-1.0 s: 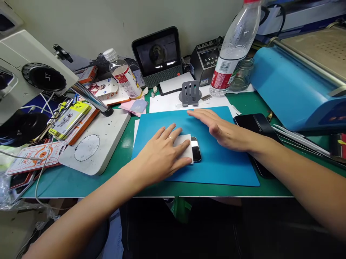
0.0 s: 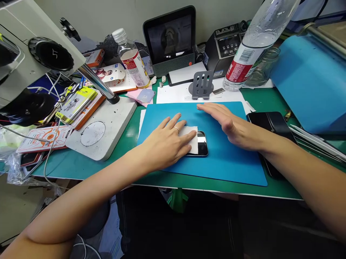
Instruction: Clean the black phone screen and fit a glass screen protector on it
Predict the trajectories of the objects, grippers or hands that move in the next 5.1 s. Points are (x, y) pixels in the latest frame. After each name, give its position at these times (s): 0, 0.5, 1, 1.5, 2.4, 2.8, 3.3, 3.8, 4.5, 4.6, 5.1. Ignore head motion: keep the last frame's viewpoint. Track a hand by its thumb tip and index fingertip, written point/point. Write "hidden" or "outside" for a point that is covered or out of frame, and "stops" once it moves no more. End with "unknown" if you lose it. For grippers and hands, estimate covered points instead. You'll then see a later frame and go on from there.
white cleaning wipe: (188, 140) (191, 154) (169, 152) (165, 153) (176, 157) (197, 159) (190, 158) (191, 153) (193, 138) (194, 138) (189, 139)
left hand: (191, 146)/(195, 132) (196, 175)/(201, 149) (173, 167)/(178, 145) (172, 172)/(173, 147) (176, 174)/(187, 155) (198, 173)/(208, 154) (193, 171)/(200, 155) (193, 163)/(199, 146) (201, 145)/(197, 130) (199, 145)/(195, 131) (192, 142)/(192, 132)

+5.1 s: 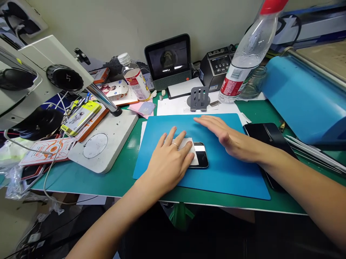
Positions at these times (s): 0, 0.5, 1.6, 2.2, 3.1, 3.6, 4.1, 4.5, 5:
white cleaning wipe: (188, 150) (187, 150) (191, 153) (192, 150) (159, 163) (189, 161) (178, 154) (163, 160) (197, 156)
left hand: (191, 154)/(190, 143) (192, 153)/(191, 142) (192, 155)/(194, 145) (197, 151)/(196, 142) (158, 168)/(163, 153) (216, 190)/(194, 148) (198, 178)/(181, 142) (183, 181)/(166, 148) (236, 192)/(204, 144)
right hand: (228, 138)/(192, 118) (228, 139)/(192, 118) (223, 137)/(193, 119) (225, 134)/(193, 118) (221, 134)/(193, 118) (224, 135)/(193, 119) (224, 134)/(193, 119) (223, 134)/(192, 120) (226, 136)/(194, 120)

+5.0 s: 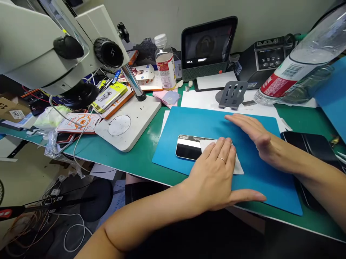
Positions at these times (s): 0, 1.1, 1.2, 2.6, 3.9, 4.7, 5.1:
white cleaning wipe: (223, 156) (225, 161) (213, 151) (189, 128) stops
black-screen phone: (204, 150) (204, 150) (204, 150) (204, 153) (206, 135) (203, 144) (207, 151)
left hand: (264, 201)/(231, 145) (263, 194)/(233, 149) (233, 171)/(216, 139) (184, 161)/(181, 133) (207, 172)/(214, 112) (212, 171)/(210, 108) (217, 187)/(221, 116)
right hand: (270, 140)/(223, 118) (267, 138)/(223, 117) (268, 139)/(224, 116) (209, 171)/(187, 144) (206, 168)/(212, 107) (235, 150)/(233, 114) (231, 161)/(227, 112)

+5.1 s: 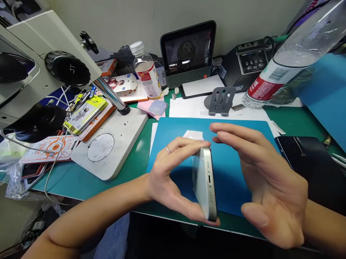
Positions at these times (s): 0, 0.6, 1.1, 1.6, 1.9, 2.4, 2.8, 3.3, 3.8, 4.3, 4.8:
black-screen phone: (204, 181) (188, 155) (185, 150) (187, 149) (187, 150) (189, 151) (188, 150) (193, 180) (194, 181) (195, 180) (185, 153)
left hand: (224, 243)/(215, 143) (206, 208)/(191, 129) (199, 199)/(190, 131) (201, 196)/(193, 128) (203, 196)/(195, 129) (203, 198)/(194, 130) (204, 189)/(195, 131) (209, 219)/(196, 144) (212, 209)/(197, 143) (207, 215)/(198, 142) (198, 202)/(193, 131)
right hand: (238, 210)/(223, 140) (189, 163)/(168, 126) (184, 165)/(168, 118) (185, 163)/(171, 120) (185, 163)/(170, 122) (188, 163)/(169, 121) (188, 156)/(171, 122) (191, 148)/(174, 133) (190, 149)/(173, 136) (190, 150)/(171, 136) (185, 169)/(169, 119)

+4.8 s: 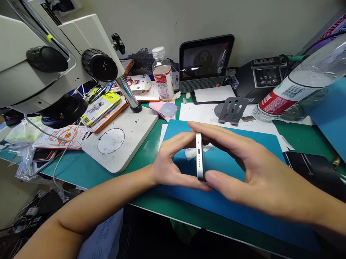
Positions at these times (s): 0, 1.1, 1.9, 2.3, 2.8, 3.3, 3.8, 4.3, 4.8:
left hand: (210, 204)/(211, 136) (213, 200)/(212, 135) (213, 204)/(213, 135) (214, 203)/(214, 135) (214, 202)/(213, 137) (214, 203)/(213, 137) (213, 198)/(213, 137) (212, 191)/(212, 135) (213, 183)/(211, 132)
right hand: (201, 170)/(187, 123) (206, 166)/(185, 125) (203, 170)/(188, 132) (206, 171)/(190, 132) (207, 171)/(190, 130) (210, 173)/(190, 129) (209, 172)/(190, 130) (211, 171)/(191, 127) (208, 175)/(198, 122)

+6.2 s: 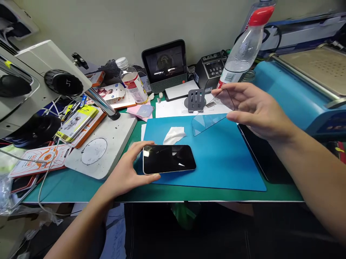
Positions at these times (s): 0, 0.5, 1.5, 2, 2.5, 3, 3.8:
white cleaning wipe: (174, 135) (174, 135) (173, 135) (164, 131) (154, 131) (156, 158) (178, 161)
black-screen phone: (169, 159) (185, 166) (188, 158) stops
clear glass screen protector: (213, 115) (217, 117) (201, 124) (191, 129) stops
left hand: (159, 173)/(154, 144) (169, 175)/(171, 159) (168, 135)/(164, 138) (161, 131)/(161, 127) (154, 128)/(159, 126) (154, 148)/(156, 140) (206, 203)/(198, 167)
right hand: (223, 116)/(221, 89) (232, 116)/(221, 87) (215, 134)/(204, 109) (206, 133)/(197, 110) (205, 133)/(195, 114) (204, 134)/(196, 113) (206, 138)/(195, 113)

